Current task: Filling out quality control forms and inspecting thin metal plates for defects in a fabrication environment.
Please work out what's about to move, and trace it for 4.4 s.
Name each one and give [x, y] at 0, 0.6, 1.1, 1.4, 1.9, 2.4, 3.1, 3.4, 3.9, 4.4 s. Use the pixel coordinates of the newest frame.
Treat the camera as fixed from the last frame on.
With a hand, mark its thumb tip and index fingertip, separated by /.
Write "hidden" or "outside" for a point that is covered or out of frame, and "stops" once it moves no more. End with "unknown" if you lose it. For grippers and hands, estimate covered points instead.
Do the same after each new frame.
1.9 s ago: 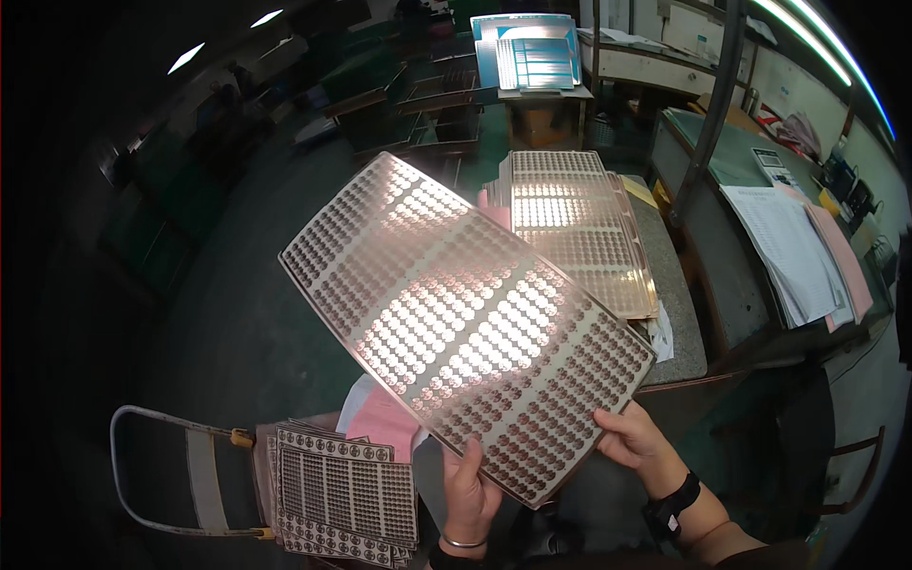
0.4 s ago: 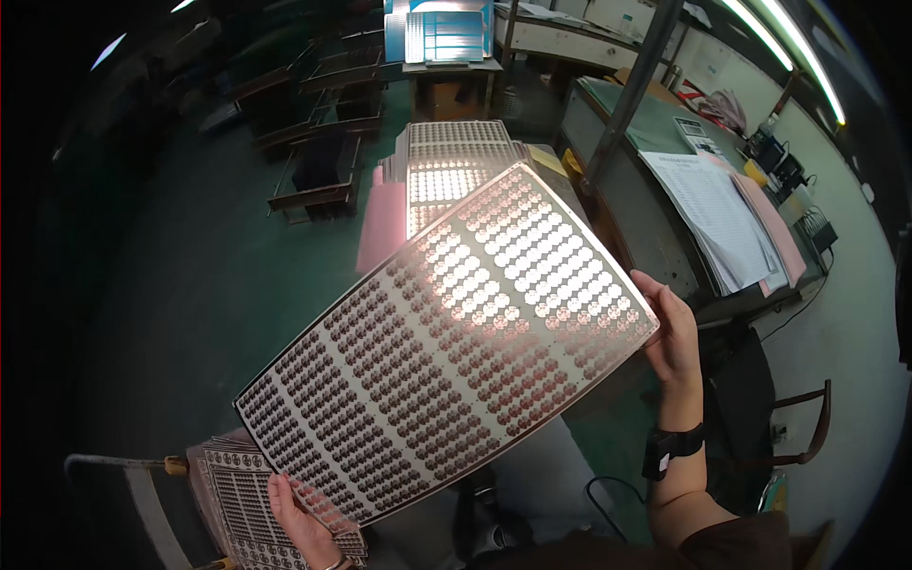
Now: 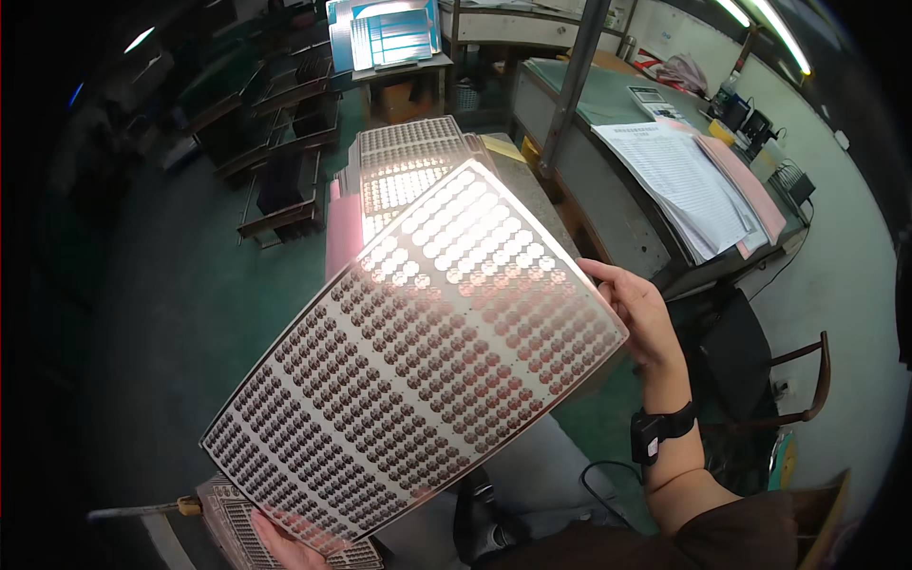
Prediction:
thin patterned copper plate: [406, 359] [418, 420] [300, 355] [298, 324] [396, 251] [419, 321] [451, 365] [431, 355] [449, 421] [422, 389]
left hand: [261, 513]/[258, 500] [248, 513]/[229, 488] [306, 489]/[306, 445] [325, 479]/[313, 443] [287, 504]/[293, 457] [302, 488]/[303, 465] [297, 513]/[288, 489] [250, 520]/[240, 498] [251, 525]/[240, 497] [285, 509]/[288, 484]
right hand: [615, 281]/[586, 269] [614, 276]/[594, 259] [509, 352]/[481, 340] [541, 357]/[502, 338] [498, 357]/[474, 333] [640, 282]/[625, 249] [626, 301]/[604, 279] [621, 309]/[608, 289] [636, 300]/[613, 268] [594, 303]/[564, 278]

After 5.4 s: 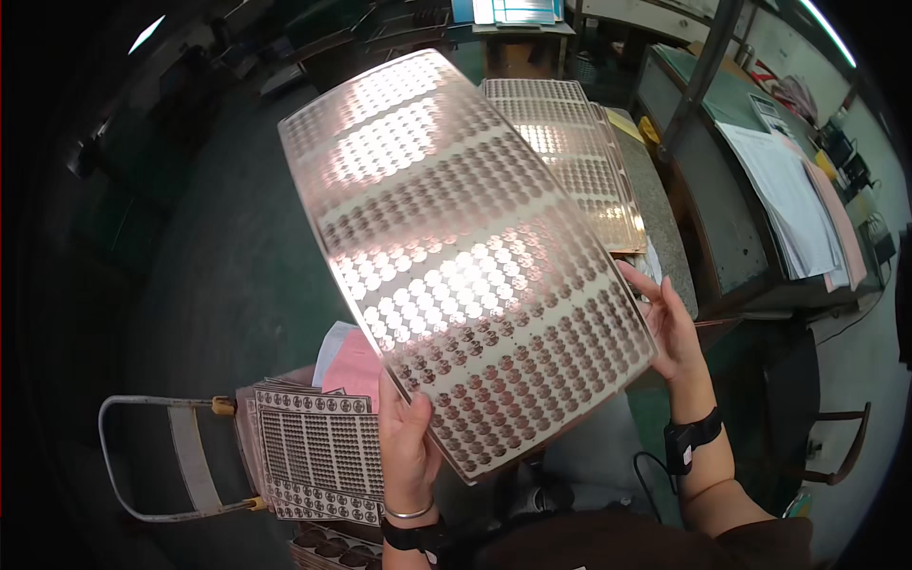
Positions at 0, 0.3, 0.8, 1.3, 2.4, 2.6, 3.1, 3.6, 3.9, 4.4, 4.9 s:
thin patterned copper plate: [453, 256] [490, 279] [495, 270] [511, 194] [525, 311] [533, 312] [512, 366] [412, 304] [386, 276] [460, 248] [451, 238]
left hand: [422, 390]/[406, 344] [400, 373]/[401, 338] [388, 373]/[387, 341] [348, 395]/[370, 347] [320, 427]/[320, 413] [317, 425]/[316, 410] [241, 426]/[235, 409] [342, 398]/[357, 358] [375, 401]/[391, 369] [431, 422]/[452, 413] [424, 408]/[439, 396]
right hand: [653, 284]/[614, 273] [611, 300]/[586, 275] [599, 308]/[572, 283] [598, 309]/[580, 278] [715, 273]/[686, 259] [706, 278]/[681, 264] [694, 284]/[692, 265] [622, 301]/[599, 286] [636, 325]/[615, 310] [624, 374]/[616, 371] [621, 390]/[614, 391]

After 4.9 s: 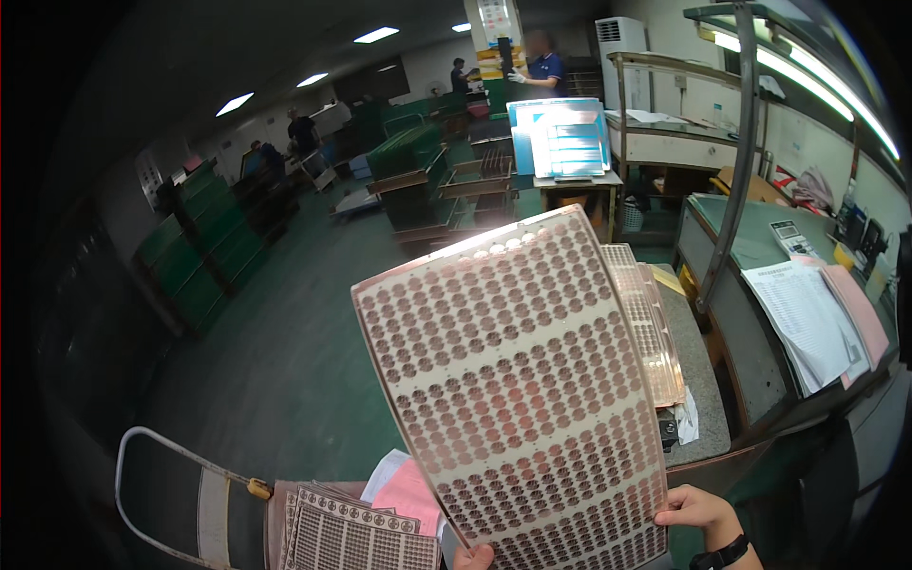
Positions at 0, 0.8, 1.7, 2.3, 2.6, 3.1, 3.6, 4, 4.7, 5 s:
thin patterned copper plate: [524, 399] [526, 389] [552, 459] [594, 438] [584, 420] [519, 455] [499, 489] [473, 513] [443, 479] [442, 474]
left hand: [488, 530]/[501, 522] [454, 529]/[464, 512] [459, 513]/[472, 494] [449, 511]/[463, 492] [405, 518]/[429, 489] [432, 528]/[437, 509] [379, 543]/[374, 530] [397, 524]/[391, 506] [412, 537]/[394, 513] [420, 536]/[402, 510]
right hand: [656, 518]/[650, 519] [649, 472]/[628, 460] [646, 434]/[625, 422] [626, 443]/[605, 435] [624, 444]/[603, 431] [731, 381]/[719, 367] [748, 381]/[743, 367] [728, 420]/[712, 402] [687, 446]/[677, 427] [690, 449]/[680, 434]

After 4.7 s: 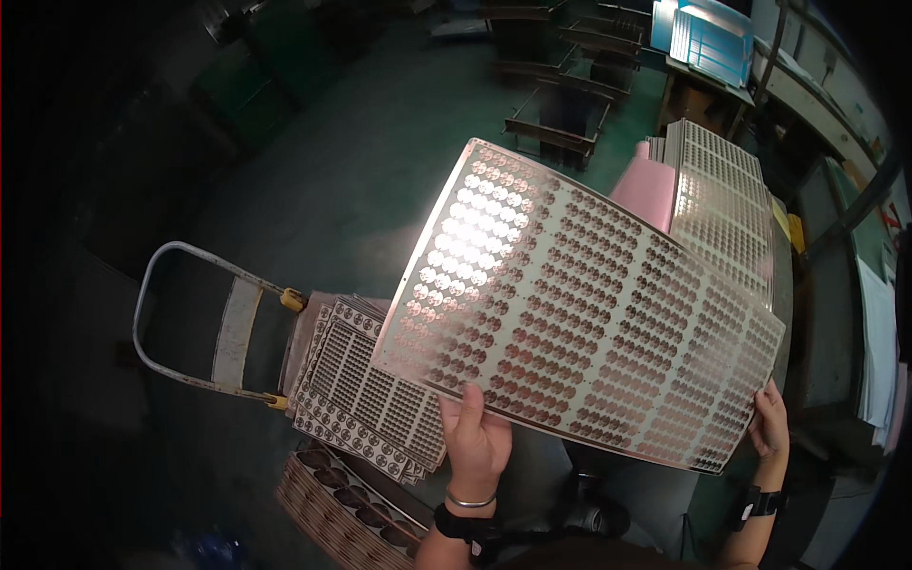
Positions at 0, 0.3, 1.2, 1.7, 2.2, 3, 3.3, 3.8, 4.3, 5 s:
thin patterned copper plate: [591, 313] [590, 304] [570, 341] [399, 347] [396, 386] [375, 389] stops
thin patterned copper plate: [721, 202] [721, 202] [721, 202] [721, 202] [721, 202] [722, 219] [737, 217] [733, 219] [748, 267] [774, 312]
left hand: [472, 386]/[456, 348] [485, 388]/[469, 347] [390, 384]/[408, 368] [404, 433]/[391, 408] [379, 427]/[379, 422] [628, 268]/[626, 270] [637, 262]/[628, 263] [624, 239]/[618, 249] [621, 348]/[617, 348] [633, 374]/[639, 352]
right hand: [759, 390]/[753, 365] [757, 395]/[751, 374] [741, 392]/[729, 354] [607, 389]/[592, 365] [737, 290]/[739, 269] [753, 299]/[763, 305] [753, 298]/[759, 312] [719, 309]/[740, 306] [727, 391]/[749, 369] [744, 419]/[746, 395]

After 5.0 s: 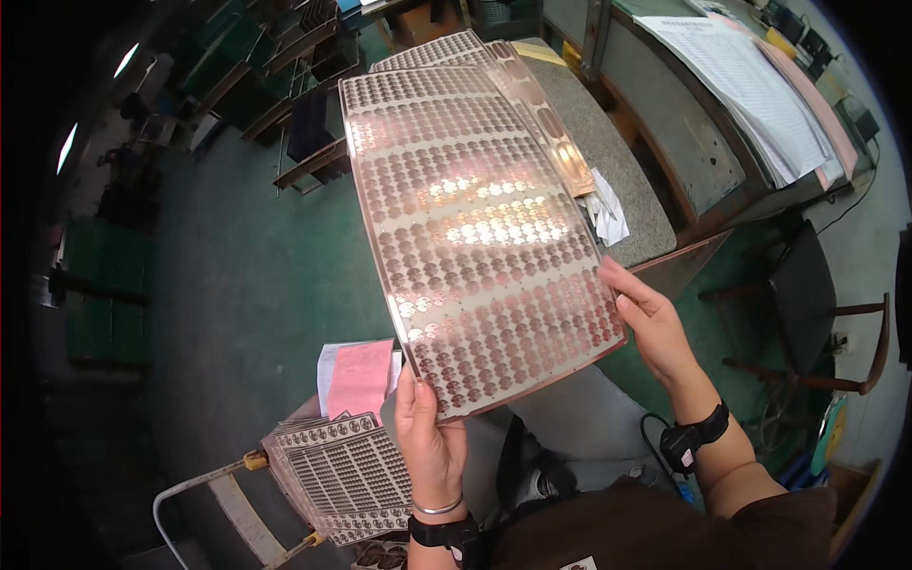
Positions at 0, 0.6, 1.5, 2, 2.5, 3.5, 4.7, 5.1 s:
thin patterned copper plate: [470, 228] [527, 339] [445, 319] [449, 395] [439, 440] [487, 415] [468, 428] [415, 466]
left hand: [418, 382]/[422, 347] [415, 450]/[422, 410] [445, 476]/[423, 436] [360, 490]/[359, 475] [310, 488]/[307, 474] [318, 492]/[313, 479] [311, 518]/[300, 495] [322, 501]/[310, 470]
right hand: [620, 300]/[608, 267] [647, 333]/[617, 285] [574, 396]/[542, 362] [730, 239]/[707, 209] [677, 267]/[646, 243] [675, 294]/[639, 273] [670, 301]/[664, 287] [629, 318]/[598, 316]

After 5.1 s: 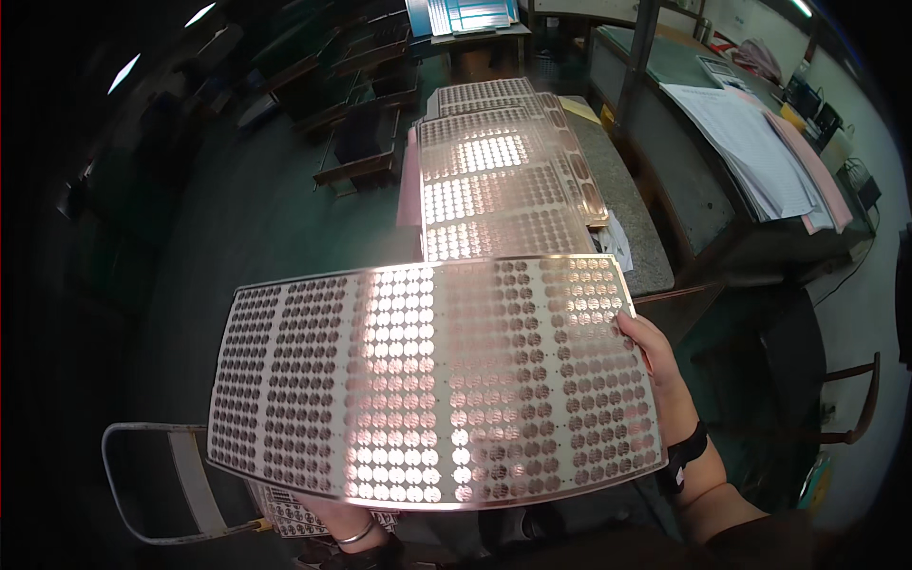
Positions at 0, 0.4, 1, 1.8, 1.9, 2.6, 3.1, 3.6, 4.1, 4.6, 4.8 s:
thin patterned copper plate: [428, 382] [398, 284] [444, 323] [461, 319] [461, 318] [472, 332] [461, 360] [461, 350] [468, 337] [459, 359] [474, 371]
left hand: [301, 446]/[298, 414] [402, 424]/[389, 388] [392, 430]/[387, 394] [370, 429]/[374, 395] [360, 431]/[368, 396] [346, 447]/[343, 423] [318, 449]/[319, 434] [302, 460]/[301, 448] [297, 460]/[296, 455] [292, 472]/[289, 462] [299, 472]/[291, 460]
right hand: [624, 318]/[597, 316] [581, 346]/[556, 314] [575, 333]/[555, 307] [566, 350]/[542, 320] [565, 350]/[542, 319] [684, 264]/[662, 249] [686, 287]/[666, 273] [649, 338]/[635, 293] [640, 353]/[620, 300] [649, 345]/[624, 330] [643, 317]/[631, 306]

